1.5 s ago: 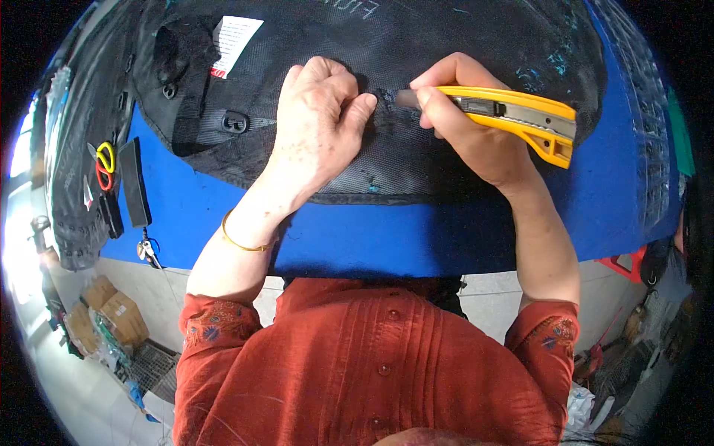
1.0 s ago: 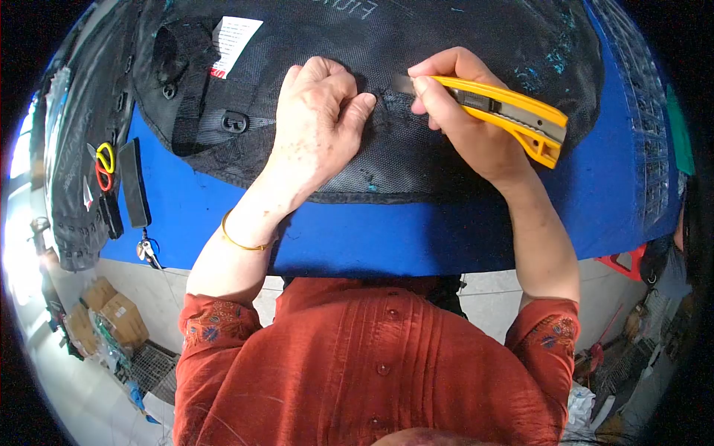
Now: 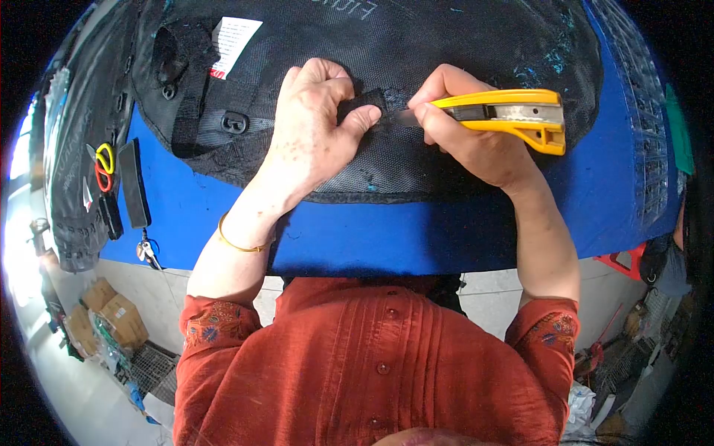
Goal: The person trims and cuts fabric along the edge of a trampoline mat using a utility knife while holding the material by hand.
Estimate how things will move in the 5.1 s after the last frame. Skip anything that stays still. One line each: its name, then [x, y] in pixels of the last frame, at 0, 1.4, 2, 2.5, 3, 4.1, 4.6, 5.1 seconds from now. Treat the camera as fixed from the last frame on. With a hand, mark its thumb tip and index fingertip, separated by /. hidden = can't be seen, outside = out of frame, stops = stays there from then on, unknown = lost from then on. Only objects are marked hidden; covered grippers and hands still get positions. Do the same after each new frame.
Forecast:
yellow utility knife: [491, 114] [485, 122] [487, 120] [495, 110] [479, 104] [477, 104] [485, 110] [488, 114]
right hand: [422, 117]/[430, 120] [415, 105]/[421, 98] [420, 105]/[429, 104] [424, 119]/[439, 120] [427, 112]/[436, 109] [425, 112]/[434, 107] [422, 120]/[432, 110] [427, 129]/[432, 121]

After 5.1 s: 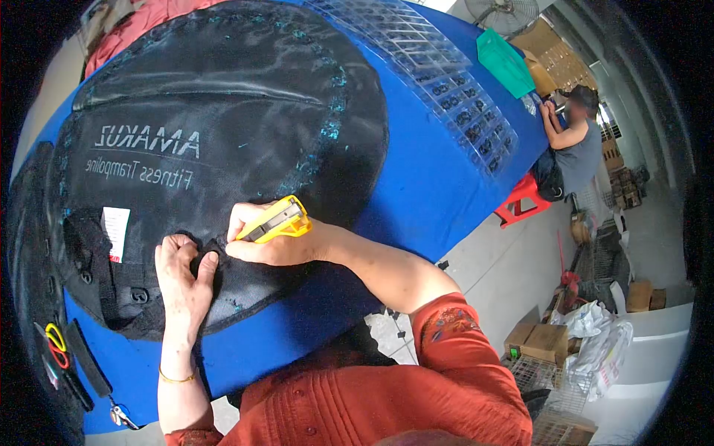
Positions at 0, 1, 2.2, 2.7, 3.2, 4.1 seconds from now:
right hand: [239, 256]/[240, 248] [230, 245]/[229, 237] unknown

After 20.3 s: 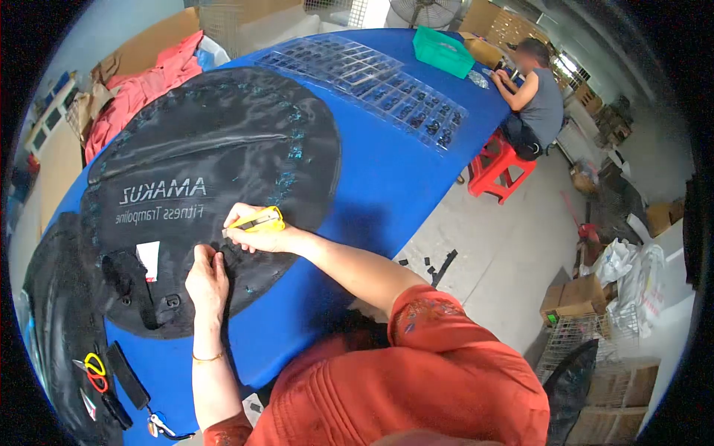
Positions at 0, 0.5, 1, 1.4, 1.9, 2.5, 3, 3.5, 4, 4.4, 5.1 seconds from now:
right hand: [227, 233]/[230, 228] [228, 234]/[230, 228] [225, 235]/[231, 228] [227, 237]/[231, 229] [226, 235]/[230, 231] [228, 241]/[228, 233] [231, 235]/[232, 228] [231, 237]/[231, 227] [234, 230]/[233, 224] [233, 220]/[237, 219] [232, 223]/[235, 218]

